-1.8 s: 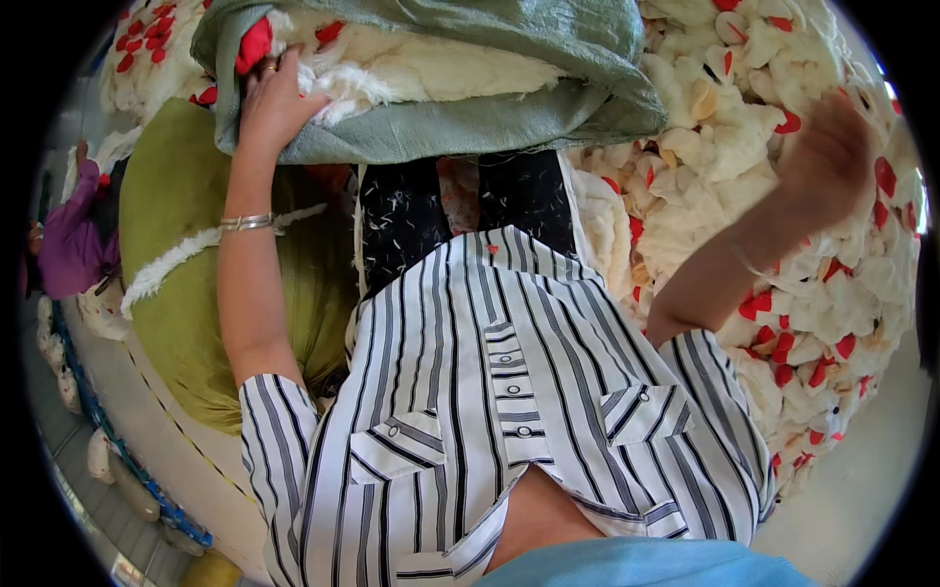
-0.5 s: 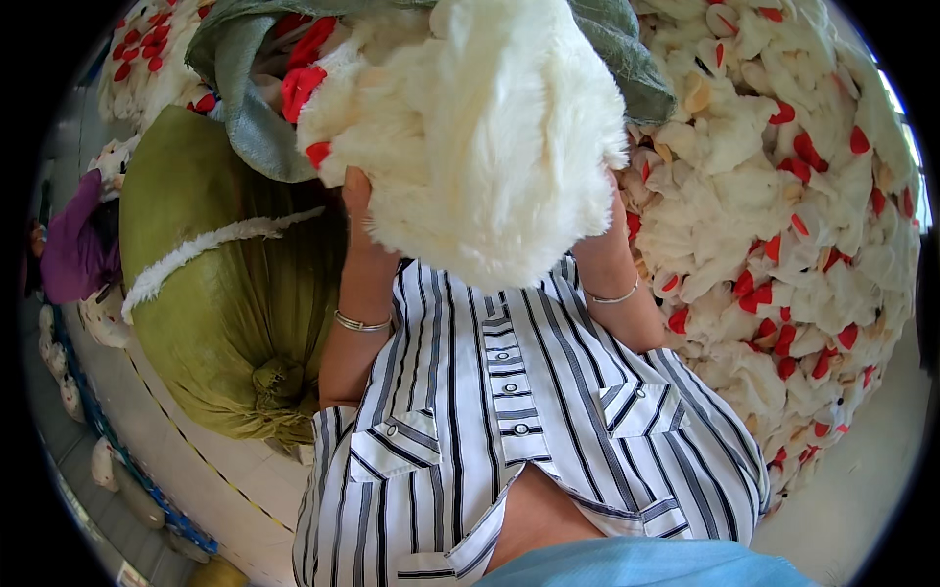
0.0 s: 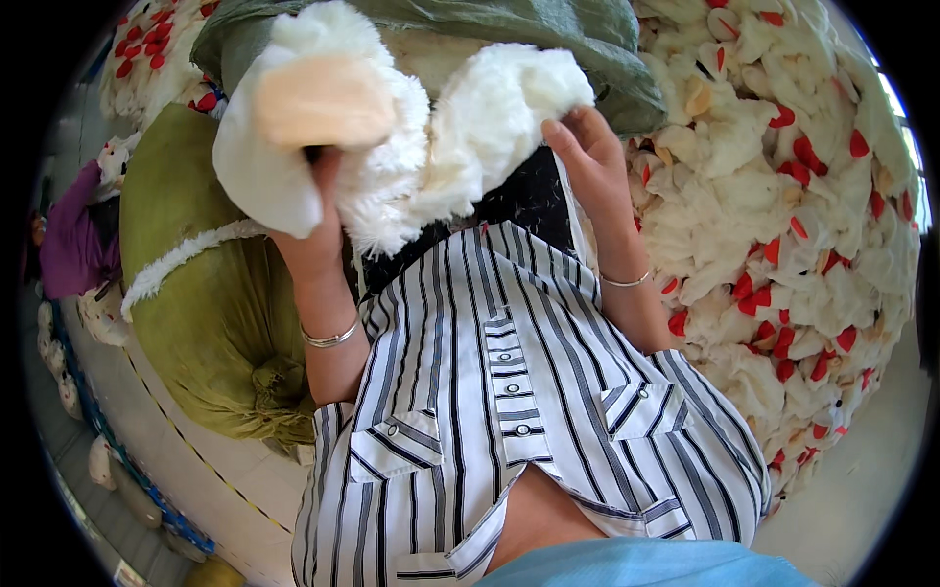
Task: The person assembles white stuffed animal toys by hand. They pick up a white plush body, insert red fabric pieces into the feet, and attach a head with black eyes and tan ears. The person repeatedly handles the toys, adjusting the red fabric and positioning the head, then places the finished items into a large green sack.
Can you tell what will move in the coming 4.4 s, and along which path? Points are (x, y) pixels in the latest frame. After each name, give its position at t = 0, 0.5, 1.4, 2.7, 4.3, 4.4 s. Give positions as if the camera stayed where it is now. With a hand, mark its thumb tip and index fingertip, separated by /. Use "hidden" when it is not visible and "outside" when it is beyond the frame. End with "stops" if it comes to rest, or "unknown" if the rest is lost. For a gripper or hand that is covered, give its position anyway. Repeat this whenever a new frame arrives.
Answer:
white plush lamb skin with red feet: (389, 139) (491, 205) (487, 238) (458, 237) (473, 228) (472, 228)
left hand: (337, 146)/(289, 109) (474, 246)/(475, 187) (461, 246)/(456, 202) (384, 197)/(393, 155) (435, 169)/(446, 141) (436, 172)/(445, 141)
right hand: (545, 121)/(538, 110) (513, 136)/(488, 136) (475, 234)/(466, 205) (474, 227)/(449, 196) (462, 132)/(457, 124) (468, 126)/(463, 118)

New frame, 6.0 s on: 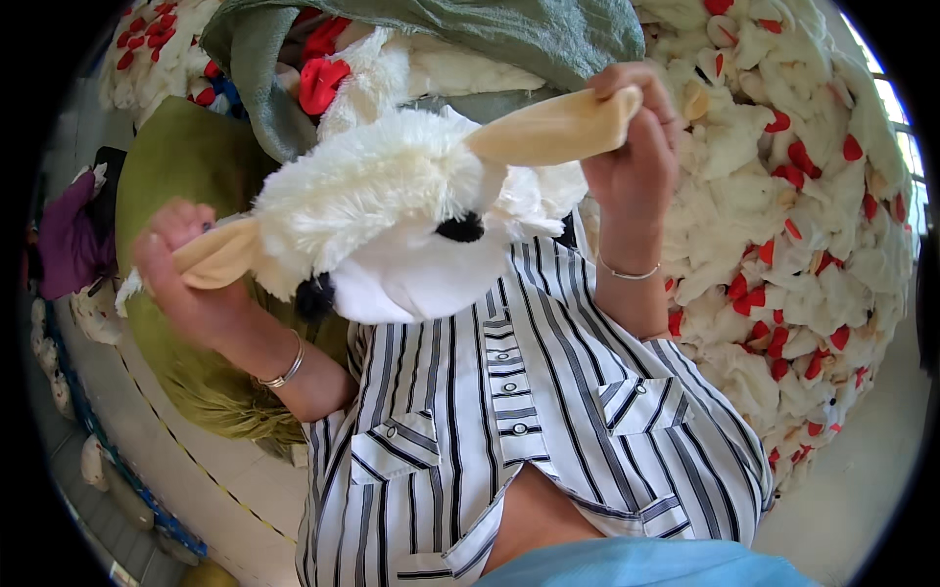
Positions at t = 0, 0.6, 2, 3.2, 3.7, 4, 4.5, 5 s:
white plush lamb skin with red feet: (419, 213) (445, 212) (438, 206) (434, 189) (411, 194) (412, 189) (411, 183) (424, 186)
left hand: (156, 238)/(174, 250) (227, 207)/(231, 247) (369, 147)/(398, 141) (367, 146)/(385, 128) (302, 152)/(326, 127) (316, 167)/(344, 132) (312, 175)/(340, 129) (363, 182)/(375, 141)
right hand: (602, 109)/(589, 95) (605, 122)/(603, 133) (468, 152)/(478, 160) (494, 149)/(514, 185) (470, 145)/(460, 165) (473, 150)/(467, 191) (480, 141)/(448, 183) (469, 164)/(433, 172)

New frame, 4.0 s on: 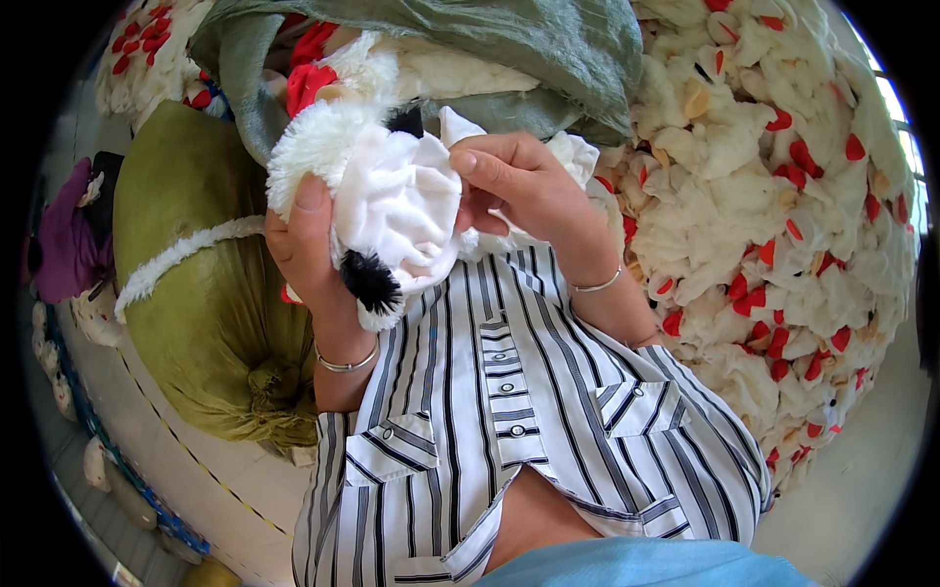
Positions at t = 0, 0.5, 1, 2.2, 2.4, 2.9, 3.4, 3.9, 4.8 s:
white plush lamb skin with red feet: (397, 203) (394, 198) (409, 198) (439, 165) (475, 162) (364, 238) (419, 196) (433, 190) (443, 199)
left hand: (297, 184)/(327, 144) (292, 195)/(321, 144) (344, 200)/(357, 154) (324, 128)/(319, 110) (459, 232)/(433, 167) (351, 95)/(321, 70) (381, 109)/(379, 98) (406, 138)/(408, 121) (423, 156)/(427, 135)
right hand: (458, 161)/(454, 202) (465, 151)/(434, 194) (455, 174)/(420, 181) (609, 136)/(545, 133) (630, 103)/(570, 125) (449, 255)/(412, 234) (425, 179)/(420, 133) (435, 172)/(438, 165) (462, 157)/(458, 126)

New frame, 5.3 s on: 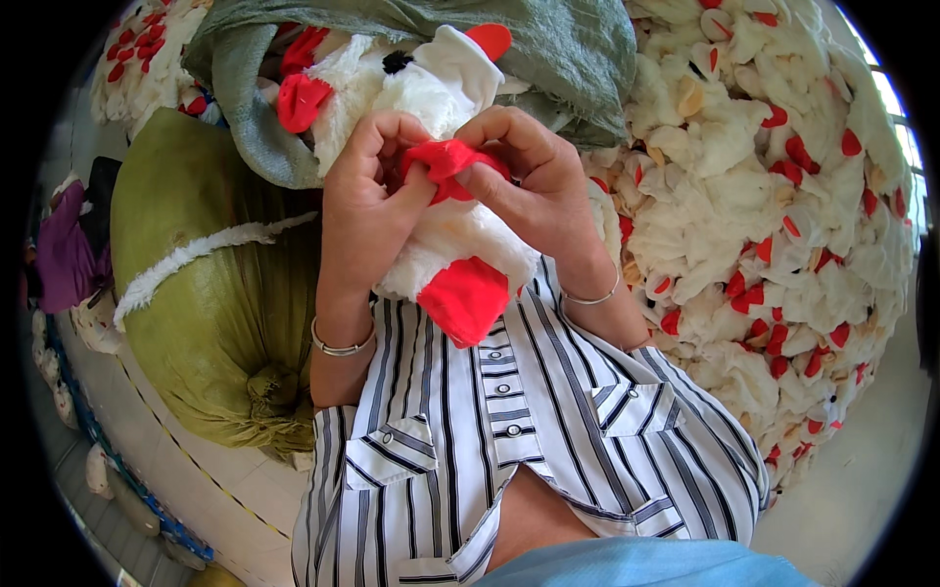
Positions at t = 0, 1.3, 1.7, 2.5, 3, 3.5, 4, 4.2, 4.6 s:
left hand: (430, 157)/(427, 136) (416, 160)/(433, 156) (400, 177)/(427, 175) (418, 160)/(430, 147) (419, 154)/(415, 153) (438, 173)/(433, 167) (418, 160)/(418, 144) (417, 152)/(419, 140) (431, 174)/(430, 161)
right hand: (461, 170)/(464, 152) (449, 183)/(464, 160) (455, 196)/(459, 177) (469, 172)/(454, 161) (463, 175)/(446, 166) (468, 180)/(471, 173) (521, 134)/(530, 126) (514, 143)/(523, 125) (503, 153)/(500, 118)

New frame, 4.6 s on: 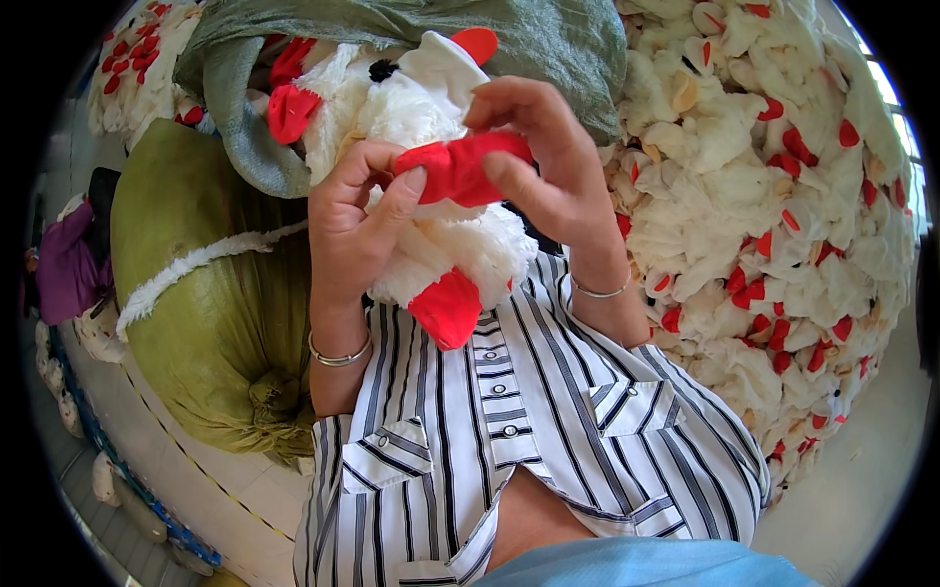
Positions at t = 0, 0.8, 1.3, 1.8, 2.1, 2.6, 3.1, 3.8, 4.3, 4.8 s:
white plush lamb skin with red feet: (438, 203) (427, 182) (409, 179) (420, 187) stops
left hand: (417, 180)/(416, 167) (335, 235)/(330, 196) (250, 233)/(247, 204) (384, 234)/(384, 169) (419, 217)/(407, 150) (386, 183)/(398, 177) (384, 183)/(392, 178) (413, 202)/(408, 187) (425, 218)/(418, 185) (408, 204)/(404, 171)
right hand: (489, 156)/(485, 121) (599, 116)/(588, 108) (595, 116)/(583, 106) (438, 207)/(442, 176) (447, 183)/(460, 175) (448, 188)/(456, 177) (428, 220)/(448, 200) (435, 209)/(457, 191) (451, 199)/(453, 188) (459, 177)/(444, 176)

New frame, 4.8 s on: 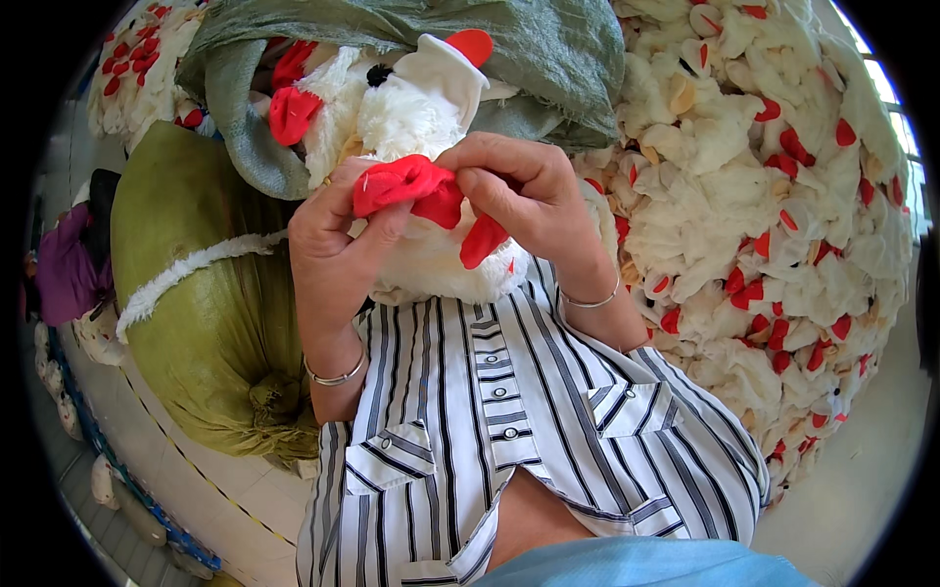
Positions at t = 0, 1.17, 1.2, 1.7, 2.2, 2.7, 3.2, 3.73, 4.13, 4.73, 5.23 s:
white plush lamb skin with red feet: (423, 188) (424, 191) (423, 192) (417, 193) (422, 194) (418, 194) (419, 195) (425, 194) (462, 200) (394, 105) (386, 125)
left hand: (410, 206)/(406, 173) (353, 184)/(373, 182) (357, 186)/(375, 178) (334, 191)/(349, 176) (353, 195)/(373, 190) (345, 197)/(360, 191) (326, 207)/(341, 186) (396, 224)/(382, 188) (105, 282)/(113, 238) (266, 89)/(275, 69) (308, 151)/(321, 166)
right hand: (460, 180)/(446, 178) (453, 202)/(467, 181) (452, 199)/(466, 179) (441, 197)/(456, 195) (452, 197)/(451, 194) (451, 212)/(446, 218) (452, 188)/(459, 188) (450, 208)/(451, 202) (762, 117)/(733, 109) (560, 25)/(544, 31) (388, 23)/(390, 9)

